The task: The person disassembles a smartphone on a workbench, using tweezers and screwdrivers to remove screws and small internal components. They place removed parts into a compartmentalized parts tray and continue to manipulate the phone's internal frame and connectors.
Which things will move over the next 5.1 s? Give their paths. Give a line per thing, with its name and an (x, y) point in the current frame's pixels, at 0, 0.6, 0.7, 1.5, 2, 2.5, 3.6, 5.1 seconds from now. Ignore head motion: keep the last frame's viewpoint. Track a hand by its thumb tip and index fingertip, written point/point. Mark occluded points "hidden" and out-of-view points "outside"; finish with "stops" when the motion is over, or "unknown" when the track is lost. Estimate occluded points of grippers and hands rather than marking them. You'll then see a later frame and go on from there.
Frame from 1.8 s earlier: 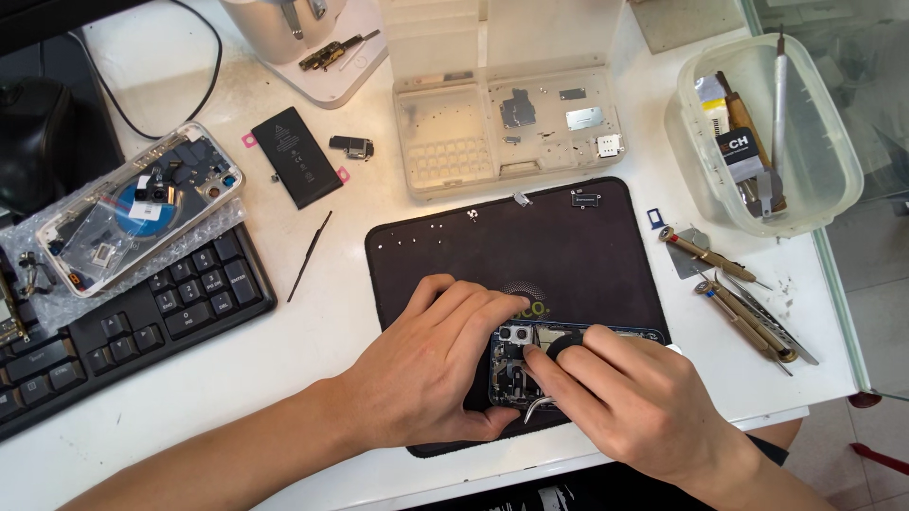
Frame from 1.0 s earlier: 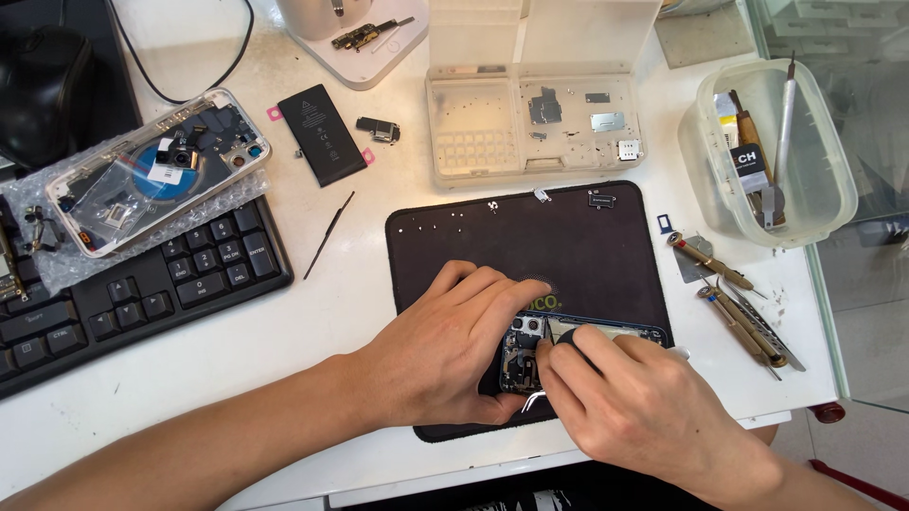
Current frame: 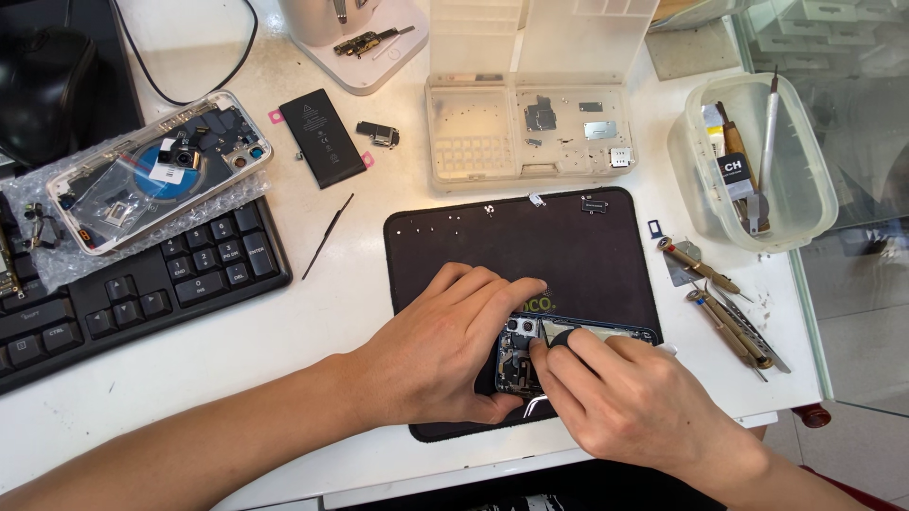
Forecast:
opened blue smartphone frame: (548, 355) (573, 361) (574, 360) (579, 364) (553, 366) (540, 367) (581, 362) (578, 361)
curved silver tweezers with perforated grip: (544, 334) (663, 342) (702, 315) (673, 329) (703, 342) stops
brass screwdriver with blue band: (723, 329) (712, 325) (711, 324) (698, 319) (608, 307) (565, 317) (693, 308) (693, 308)
slim dark metal tweezers: (754, 332) (754, 332) (754, 332) (754, 332) (754, 332) (754, 332) (761, 328) (745, 297)
right hand: (564, 377)/(549, 344) (649, 355)/(652, 308) (690, 334)/(696, 286) (707, 341)/(714, 322) (597, 333)/(627, 280) (547, 332)/(589, 282) (734, 337)/(742, 320) (729, 322)/(737, 311)

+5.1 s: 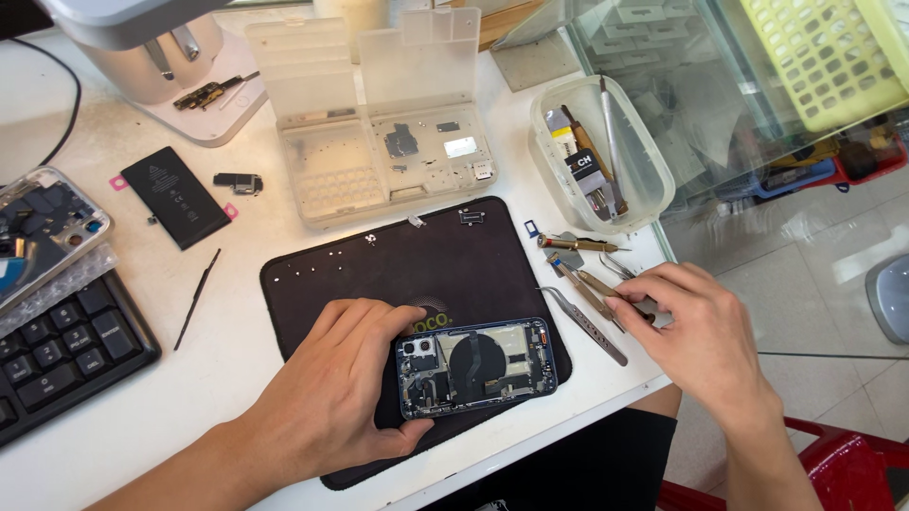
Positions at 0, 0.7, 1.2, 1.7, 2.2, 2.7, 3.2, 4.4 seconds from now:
opened blue smartphone frame: (476, 366) (480, 364) (453, 380) (450, 380) (435, 385) (429, 387) (423, 393) (480, 370)
brass screwdriver with red band: (578, 244) (616, 292) (465, 317) (459, 325) (423, 351) (410, 328) hidden (513, 303)
slim dark metal tweezers: (625, 271) (639, 281) (648, 287) stops
left hand: (422, 431)/(420, 313) (421, 427)/(419, 309) (422, 430)/(418, 313) (421, 428)/(418, 313) (419, 427)/(417, 312) (417, 429)/(418, 312) (419, 432)/(416, 312) (449, 385)/(433, 351)
right hand: (617, 298)/(622, 285) (577, 273)/(596, 259) (444, 338)/(462, 272) (443, 346)/(446, 279) (427, 377)/(424, 339) (446, 384)/(434, 369) (418, 395)/(391, 355) (504, 324)/(518, 237)

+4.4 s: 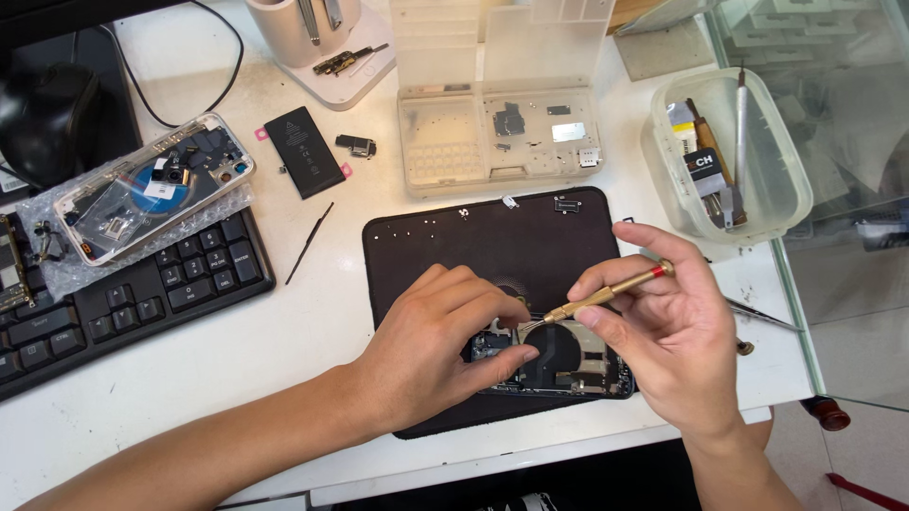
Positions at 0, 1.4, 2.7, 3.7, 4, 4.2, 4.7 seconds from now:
brass screwdriver with red band: (604, 294) (743, 287) (653, 362) (673, 350) stops
left hand: (527, 361)/(517, 326) (514, 106)/(516, 104) (477, 370)/(491, 347) (475, 365)/(485, 349) (489, 367)/(485, 355) (496, 349)/(490, 329) (509, 356)/(499, 326)
right hand: (591, 313)/(622, 228) (708, 288)/(790, 249) (624, 358)/(697, 326) (642, 348)/(718, 308) stops

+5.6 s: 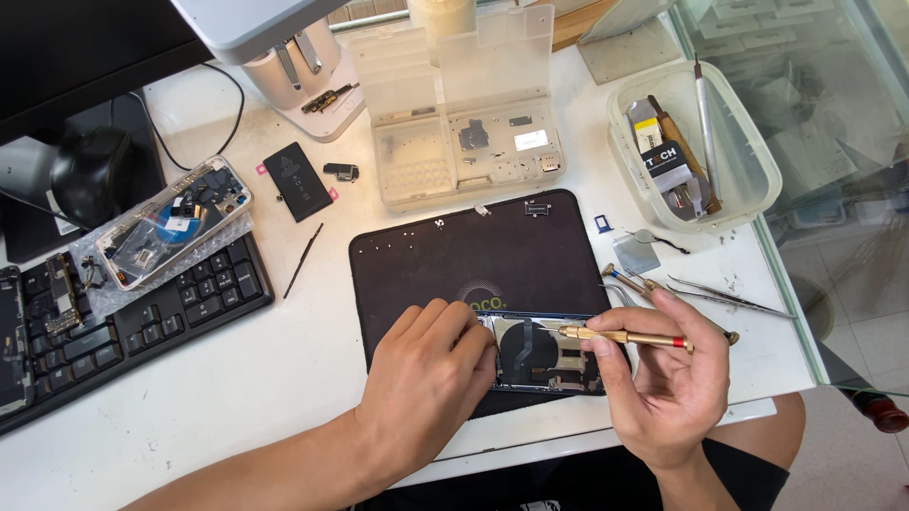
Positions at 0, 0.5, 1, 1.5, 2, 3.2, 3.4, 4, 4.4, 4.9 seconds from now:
brass screwdriver with red band: (628, 336) (627, 335) (628, 331) (629, 329) (627, 332) (646, 337) (646, 340) (600, 363) (584, 365) (646, 326)
small black phone component: (352, 243) (288, 192) (299, 191) (308, 190) stops
left hand: (486, 356)/(481, 348) (302, 210)/(296, 190) (317, 217)/(310, 183) (463, 392)/(463, 338) (471, 395)/(466, 336) (470, 411)/(480, 303) (471, 418)/(481, 309) (466, 406)/(474, 291) stops
right hand: (604, 339)/(662, 289) (605, 338)/(664, 288) (607, 330)/(666, 282) (609, 328)/(665, 280) (609, 333)/(666, 281) (624, 330)/(691, 284) (626, 332)/(692, 286) (591, 371)/(628, 322) (582, 372)/(604, 327) (641, 322)/(670, 282)

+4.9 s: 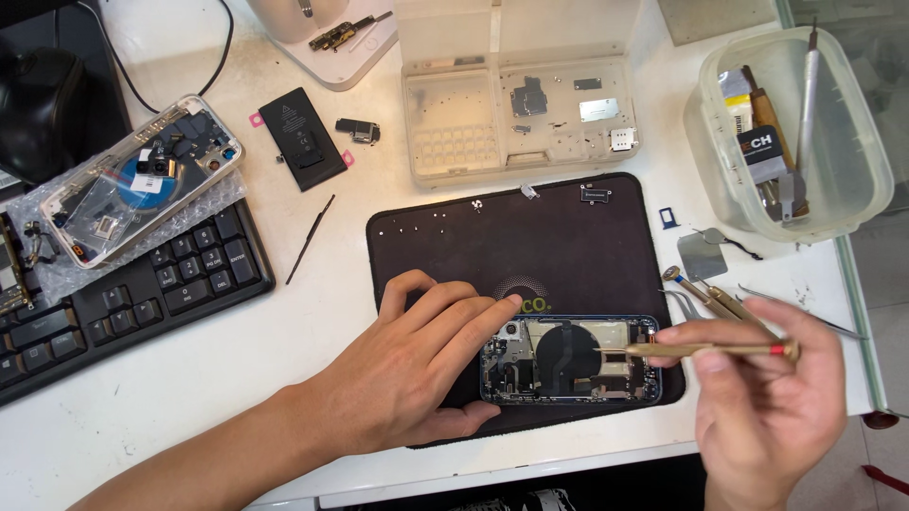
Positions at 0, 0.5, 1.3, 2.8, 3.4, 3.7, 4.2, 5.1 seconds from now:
opened blue smartphone frame: (570, 359) (553, 352) (531, 385) (534, 381) (530, 381) (532, 375) (542, 381) (541, 383)
brass screwdriver with red band: (712, 349) (670, 356) (627, 287) (568, 272) (573, 265) (569, 257) (567, 259) (573, 245)
left hand: (493, 420)/(513, 301) (473, 379)/(500, 293) (479, 380)/(486, 296) (474, 382)/(487, 297) (476, 455)/(501, 383) (511, 464)/(536, 422) (512, 462)/(536, 426) (501, 462)/(528, 427)
right hand: (707, 345)/(747, 303) (671, 349)/(676, 295) (615, 293)/(666, 220) (547, 289)/(555, 225) (556, 278)/(569, 218) (555, 267)/(565, 204) (555, 268)/(570, 221) (567, 249)/(589, 210)

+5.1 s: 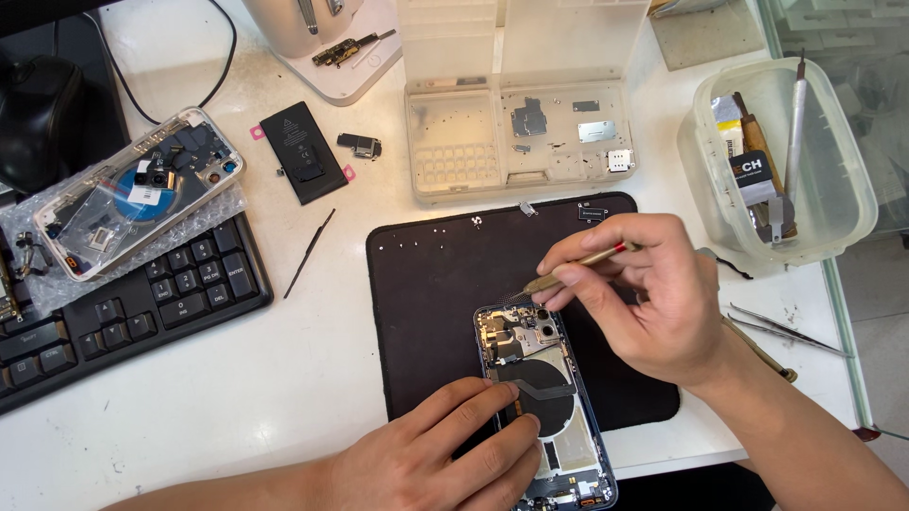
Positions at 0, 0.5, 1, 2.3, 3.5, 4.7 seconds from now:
brass screwdriver with red band: (577, 267) (561, 291) (561, 293) hidden hidden (633, 226)
left hand: (504, 484)/(531, 448) (495, 486)/(520, 448) (494, 487)/(520, 446) (508, 484)/(528, 434) (479, 374)/(473, 352) (472, 370)/(469, 345)
right hand: (570, 270)/(593, 233) (556, 298)/(568, 262) (553, 301)/(566, 266) (561, 337)/(552, 340) (523, 347)/(501, 295) (679, 264)/(635, 214)

